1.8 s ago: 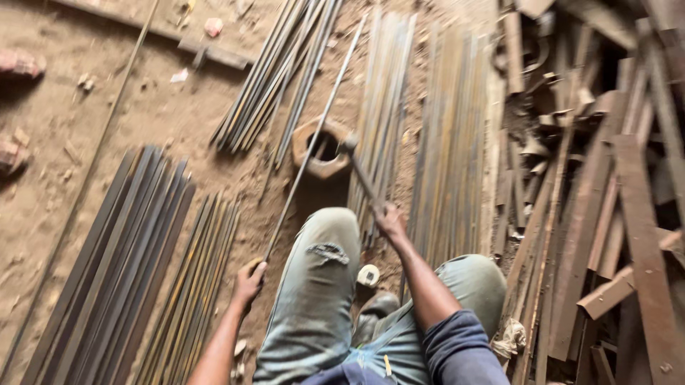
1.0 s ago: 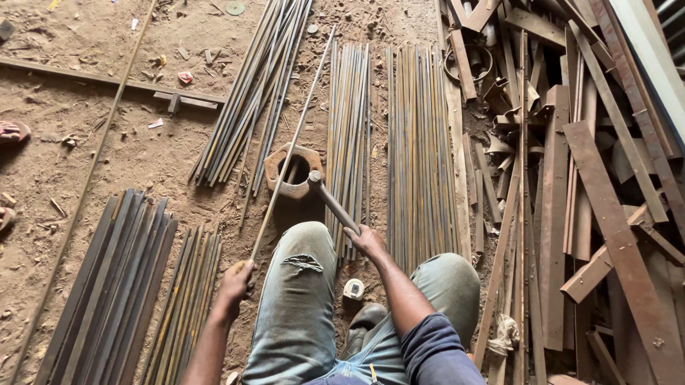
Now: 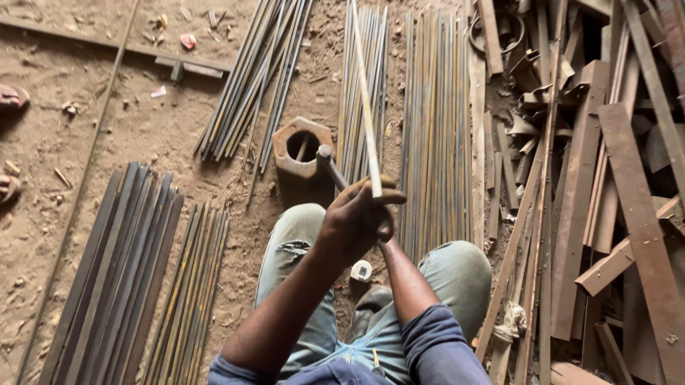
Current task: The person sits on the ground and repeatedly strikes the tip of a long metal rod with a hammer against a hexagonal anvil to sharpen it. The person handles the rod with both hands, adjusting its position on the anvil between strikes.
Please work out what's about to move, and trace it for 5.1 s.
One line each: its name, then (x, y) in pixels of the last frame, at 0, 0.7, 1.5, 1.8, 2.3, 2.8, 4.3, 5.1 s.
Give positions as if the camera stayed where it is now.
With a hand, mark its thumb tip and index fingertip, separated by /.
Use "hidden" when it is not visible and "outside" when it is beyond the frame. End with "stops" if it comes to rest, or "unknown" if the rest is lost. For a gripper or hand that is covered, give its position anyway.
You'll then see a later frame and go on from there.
hammer with metal handle: (336, 174) (335, 174) (337, 173) (342, 176) (348, 145) (327, 156) (335, 168) (342, 179)
long thin metal rod: (365, 102) (393, 87) (373, 88) (306, 139) (297, 166) (295, 174) (375, 152) (290, 177)
left hand: (362, 185)/(390, 183) (391, 124)/(427, 145) (369, 124)/(400, 143) (295, 183)/(301, 189) (269, 269)/(271, 268) (266, 286)/(271, 287) (354, 135)/(374, 139) (271, 244)/(274, 267)
right hand: (372, 192)/(373, 184) (402, 195)/(407, 198) (356, 198)/(358, 203) (352, 201)/(358, 211) (361, 181)/(360, 197) (339, 182)/(347, 186) (355, 201)/(361, 200) (351, 201)/(356, 208)

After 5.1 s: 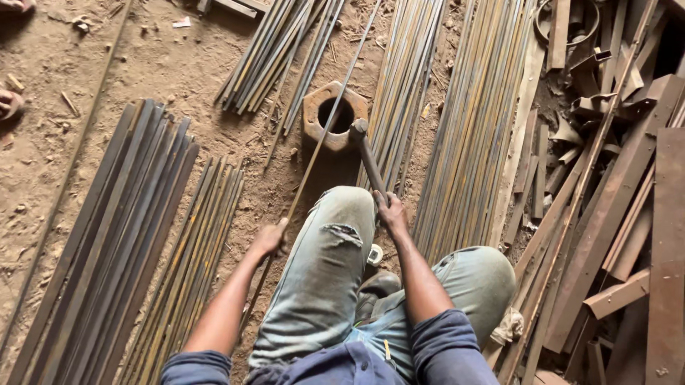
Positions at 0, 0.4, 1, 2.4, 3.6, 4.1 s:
hammer with metal handle: (370, 166) (372, 156) (370, 125) (324, 116) (344, 174) (410, 187)
long thin metal rod: (316, 153) (351, 83) (319, 133) (231, 238) hidden hidden
left hand: (285, 219)/(284, 242) (323, 148)/(326, 156) (268, 216)/(267, 207) (190, 292)/(198, 274) (215, 246)/(207, 236) (214, 241)/(220, 214)
right hand: (376, 192)/(378, 199) (381, 195)/(380, 208) (400, 177)/(391, 192) (368, 145)/(367, 159) (378, 179)/(379, 196) (391, 190)/(392, 203)

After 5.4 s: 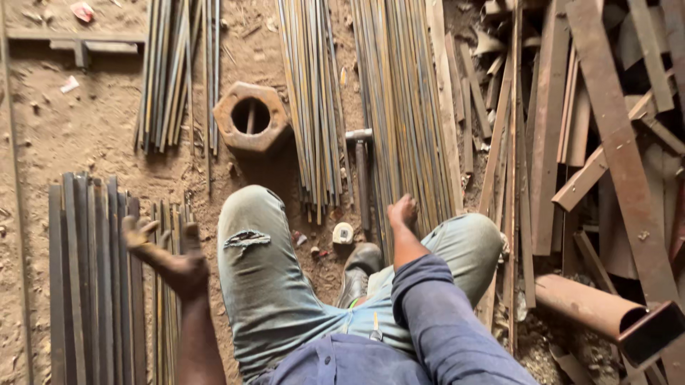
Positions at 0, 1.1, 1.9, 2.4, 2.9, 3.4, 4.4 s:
hammer with metal handle: (363, 180) (363, 180) (363, 180) (373, 207) (379, 224) (378, 170) (221, 66)
long thin metal rod: hidden (391, 101) (332, 94) (345, 84) (362, 50) (314, 106) (271, 127)
left hand: (195, 226)/(137, 225) (353, 265)/(336, 241) (351, 227)/(340, 218) (359, 176)/(377, 174) (369, 89)/(398, 97) (306, 128)/(336, 134) (266, 216)/(269, 218)
right hand: (390, 204)/(404, 197) (407, 182)/(410, 196) (349, 152)/(347, 143) (371, 132)/(363, 132) (369, 184)/(382, 178) (377, 180)/(377, 181) (372, 79)/(347, 63)

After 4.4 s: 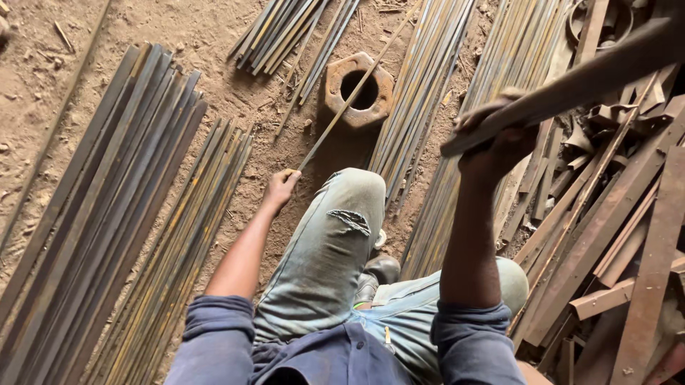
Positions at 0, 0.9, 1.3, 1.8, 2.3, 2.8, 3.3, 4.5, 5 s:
hammer with metal handle: (578, 86) (494, 47) (386, 137) (378, 118) (388, 137) (411, 149) (493, 97) (394, 137) (395, 119)
long thin metal rod: (351, 98) (317, 143) (337, 113) (416, 175) (496, 189) (342, 144) (351, 98) (526, 166) (472, 143)
left hand: (299, 173)/(299, 175) (270, 205)/(271, 206) (281, 197)/(279, 200) (422, 121)/(438, 142) (480, 86)/(497, 109) (327, 168)/(328, 184) (306, 173)/(307, 186) (507, 105)/(546, 85) (462, 106)/(496, 101)
right hand: (519, 127)/(503, 100) (448, 91)/(450, 70) (390, 165)/(392, 157) (382, 170)/(388, 169) (392, 182)/(389, 192) (411, 179)/(401, 198) (436, 134)/(418, 144) (389, 189)/(396, 196) (390, 195)/(395, 189)

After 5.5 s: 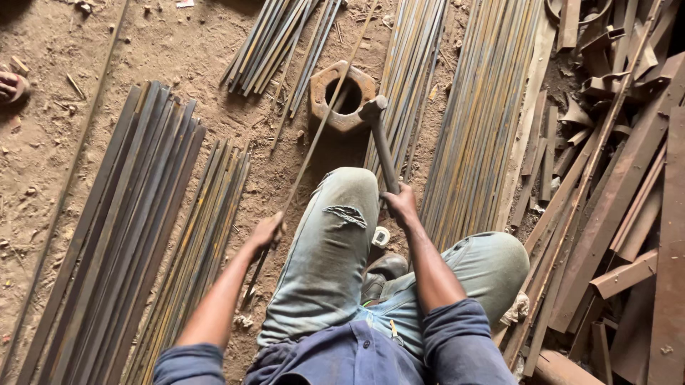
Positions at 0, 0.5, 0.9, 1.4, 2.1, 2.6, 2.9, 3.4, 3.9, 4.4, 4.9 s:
hammer with metal handle: (383, 150) (416, 100) (385, 95) (402, 69) (394, 145) (389, 148) (398, 175) (397, 174) (392, 146) (427, 61) (391, 61)
long thin metal rod: (312, 148) (344, 88) (336, 113) (318, 145) (321, 106) (352, 81) (436, 50) (474, 32) (350, 91) (319, 105) (321, 118)
left hand: (282, 211)/(284, 231) (314, 149)/(315, 162) (288, 201)/(288, 207) (262, 257)/(265, 261) (305, 167)/(298, 143) (333, 144)/(339, 151) (425, 81)/(460, 69) (454, 30)/(484, 66) (341, 126)/(346, 137) (291, 191)/(296, 204) (286, 215)/(290, 228)
right hand: (383, 194)/(387, 191) (397, 161)/(407, 165) (387, 141)/(397, 140) (383, 116)/(392, 114) (405, 192)/(407, 184) (399, 193)/(406, 184) (399, 194)/(403, 187) (399, 196)/(403, 187) (389, 190)/(396, 190) (385, 118)/(396, 118) (377, 119)/(389, 118)

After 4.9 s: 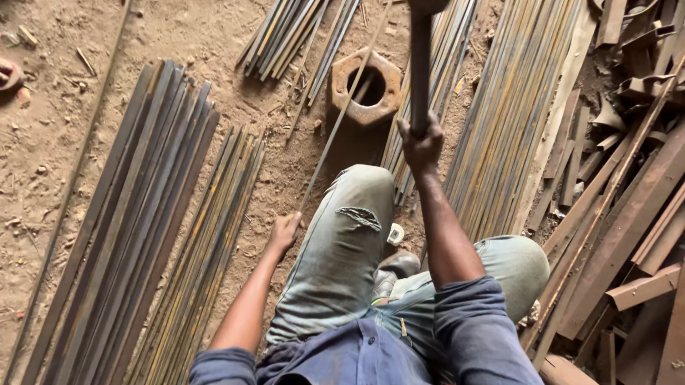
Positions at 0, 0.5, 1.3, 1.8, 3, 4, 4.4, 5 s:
hammer with metal handle: (420, 62) (397, 135) (381, 144) (384, 145) (396, 114) (400, 134) (400, 138) (413, 183)
long thin metal rod: (340, 115) (337, 125) (510, 133) (538, 122) (345, 128) (516, 175) (542, 170) (424, 155)
left hand: (300, 213)/(303, 226) (285, 230)/(288, 241) (504, 134)/(525, 158) (522, 115)/(549, 131) (288, 251)/(287, 250) (501, 155)/(536, 148) (516, 121)/(554, 136) (415, 126)/(435, 141)
right hand: (401, 122)/(413, 120) (400, 184)/(405, 175) (398, 199)/(403, 192) (397, 199)/(401, 194) (403, 160)/(410, 150) (411, 192)/(416, 183) (408, 193)/(413, 184) (405, 196)/(409, 186)

